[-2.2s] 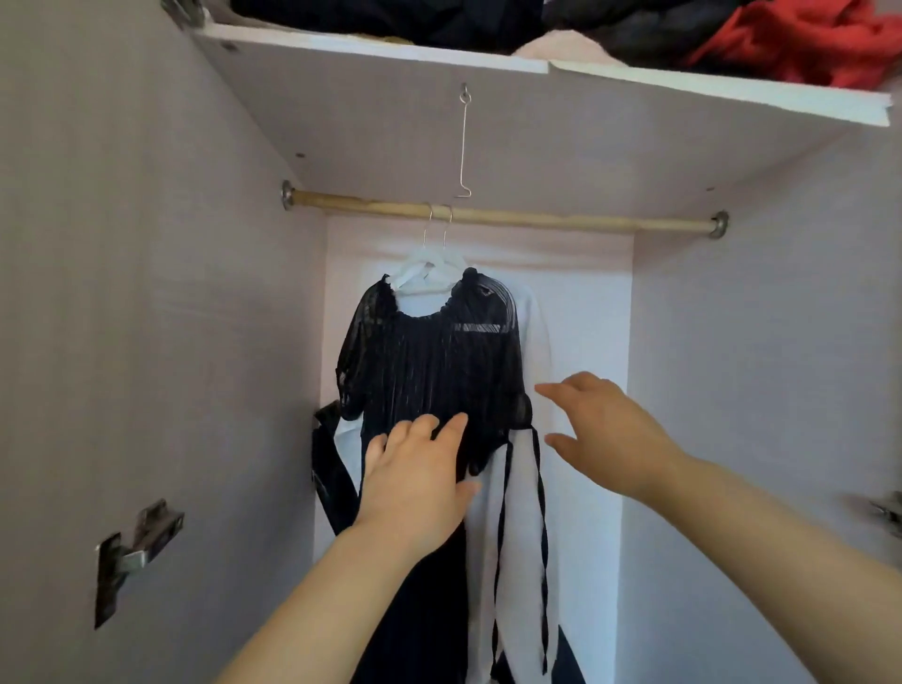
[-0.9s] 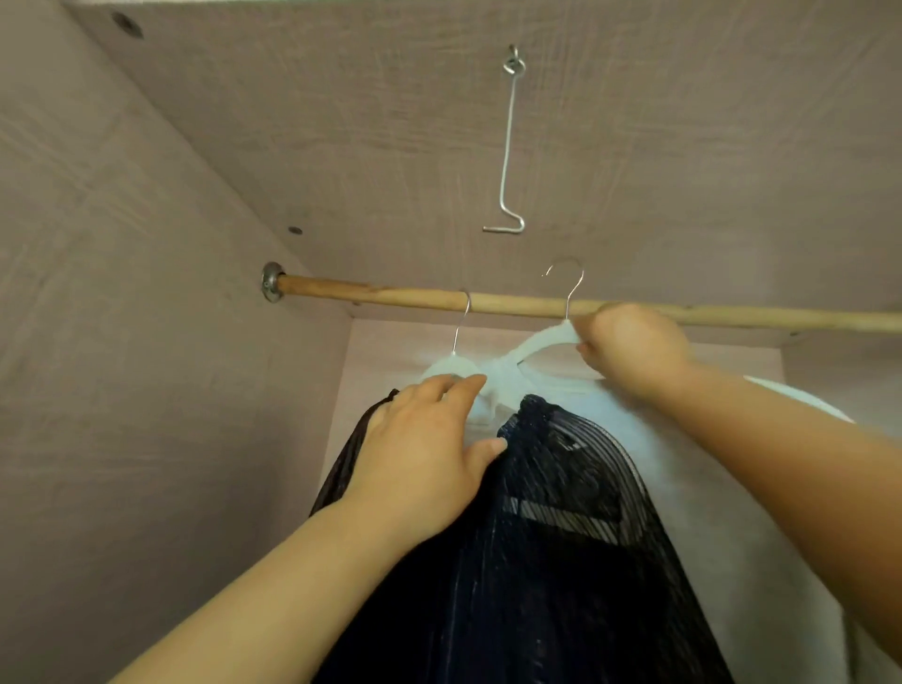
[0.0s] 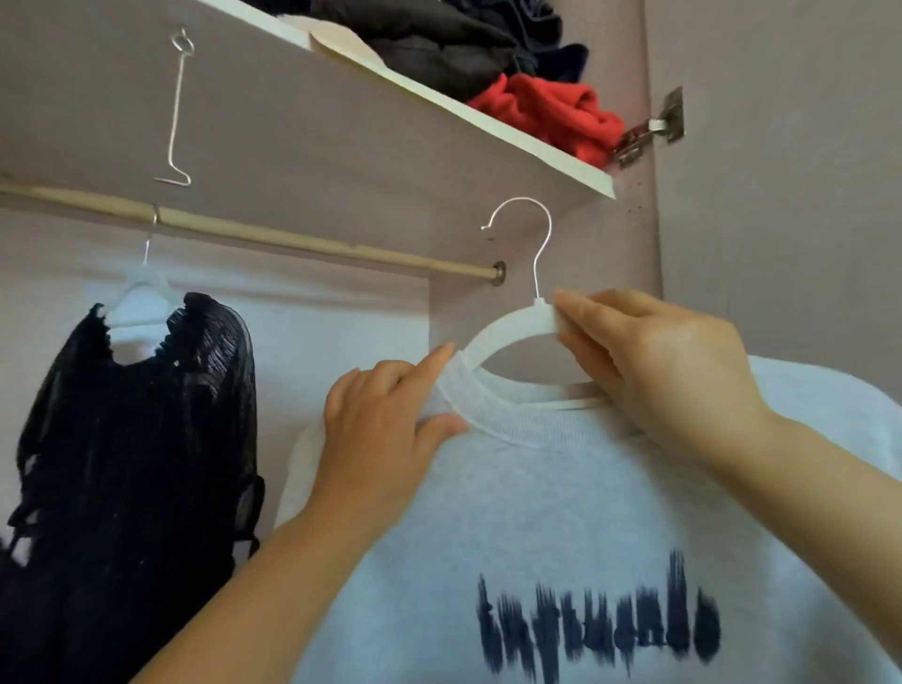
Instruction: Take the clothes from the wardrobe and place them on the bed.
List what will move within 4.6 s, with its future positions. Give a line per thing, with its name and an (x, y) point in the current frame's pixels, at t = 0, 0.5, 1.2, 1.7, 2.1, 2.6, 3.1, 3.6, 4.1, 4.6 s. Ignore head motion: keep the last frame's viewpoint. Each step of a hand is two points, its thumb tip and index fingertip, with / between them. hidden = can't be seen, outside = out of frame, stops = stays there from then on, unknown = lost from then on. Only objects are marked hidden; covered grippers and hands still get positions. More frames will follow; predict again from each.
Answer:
white sweatshirt with black lettering on hanger: (592, 578) outside hidden hidden hidden hidden hidden hidden hidden hidden

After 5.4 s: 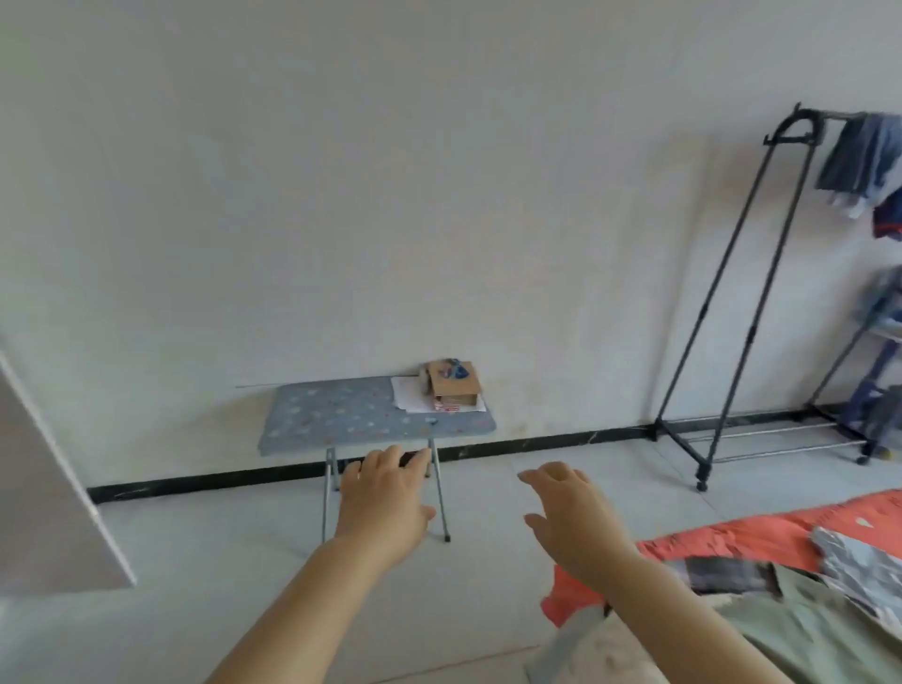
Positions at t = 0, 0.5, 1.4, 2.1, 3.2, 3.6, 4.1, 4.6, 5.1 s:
black sheer-sleeved dress on hanger: hidden outside outside outside hidden outside outside outside (168, 321)
left hand: (441, 488)/(430, 429) outside outside outside unknown
right hand: (521, 501)/(512, 455) (134, 453)/(118, 410) outside outside unknown

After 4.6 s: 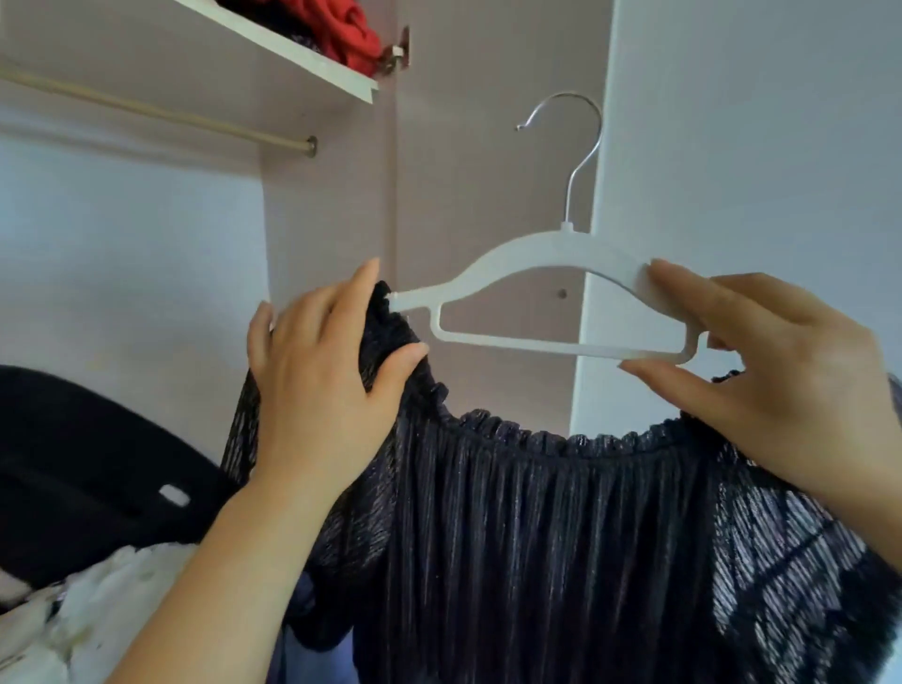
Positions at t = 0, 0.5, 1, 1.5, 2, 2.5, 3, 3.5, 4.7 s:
black sheer-sleeved dress on hanger: (550, 564) outside hidden hidden hidden hidden hidden hidden hidden
left hand: (416, 336)/(369, 261) outside unknown

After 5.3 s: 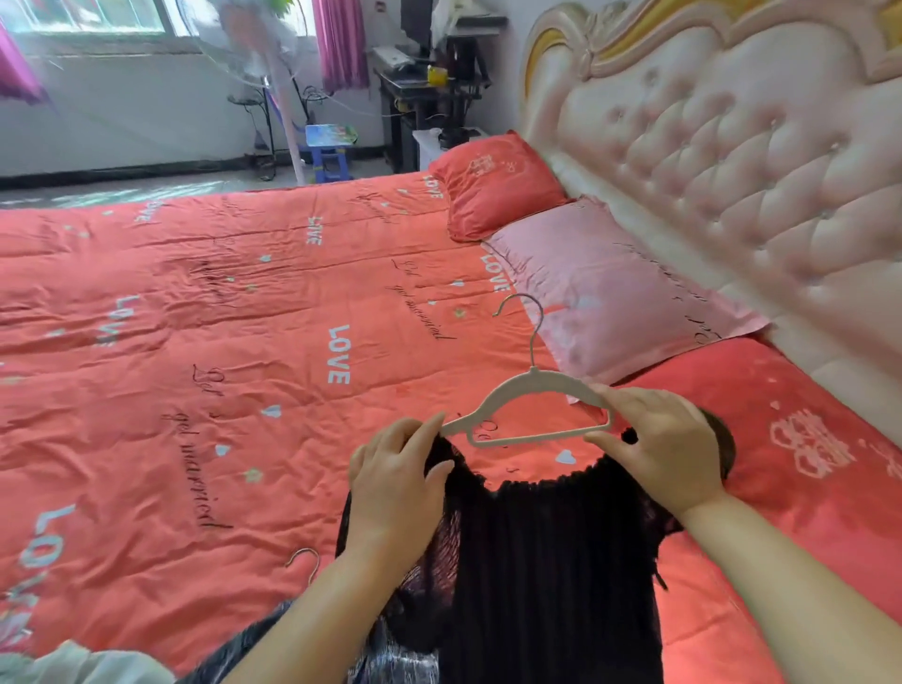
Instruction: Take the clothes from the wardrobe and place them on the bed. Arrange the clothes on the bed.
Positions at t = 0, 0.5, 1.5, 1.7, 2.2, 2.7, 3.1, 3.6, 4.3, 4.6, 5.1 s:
black sheer-sleeved dress on hanger: (550, 585) (488, 610) stops
left hand: (443, 457)/(439, 407) (382, 593)/(382, 542) outside outside unknown
right hand: (587, 429)/(598, 390) (480, 555)/(487, 512) outside outside outside outside outside outside outside outside outside

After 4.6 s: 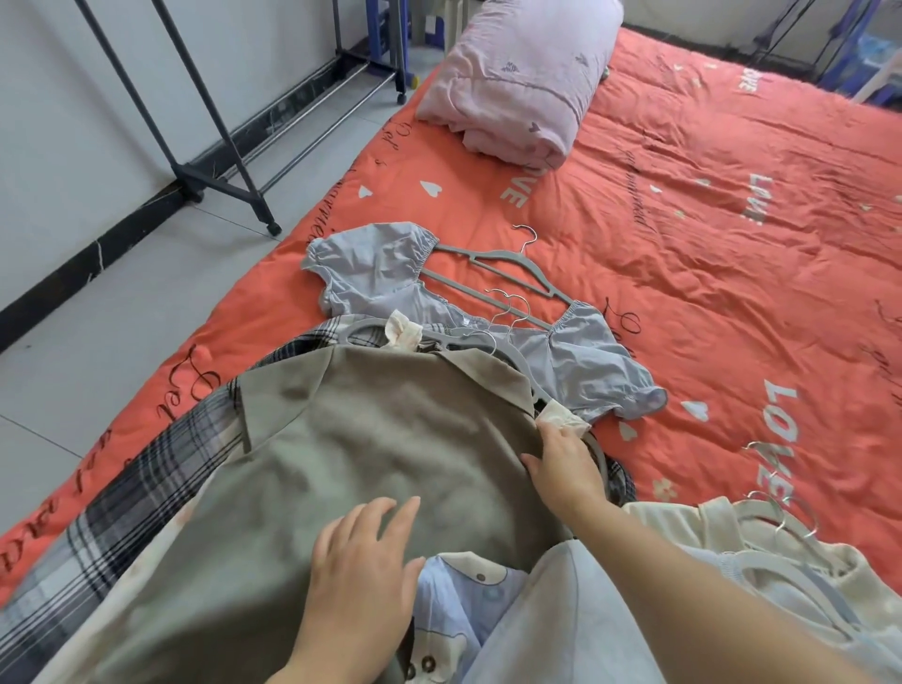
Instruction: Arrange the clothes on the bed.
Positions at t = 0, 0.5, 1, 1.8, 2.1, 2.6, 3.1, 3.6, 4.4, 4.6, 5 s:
olive green collared shirt on hanger: (359, 487) (367, 490) (426, 504) hidden hidden hidden outside outside outside stops
left hand: (421, 569)/(413, 498) (415, 590)/(409, 523) (396, 375)/(340, 254) unknown
right hand: (522, 448)/(536, 424) (532, 460)/(544, 451) (616, 428)/(606, 399) unknown

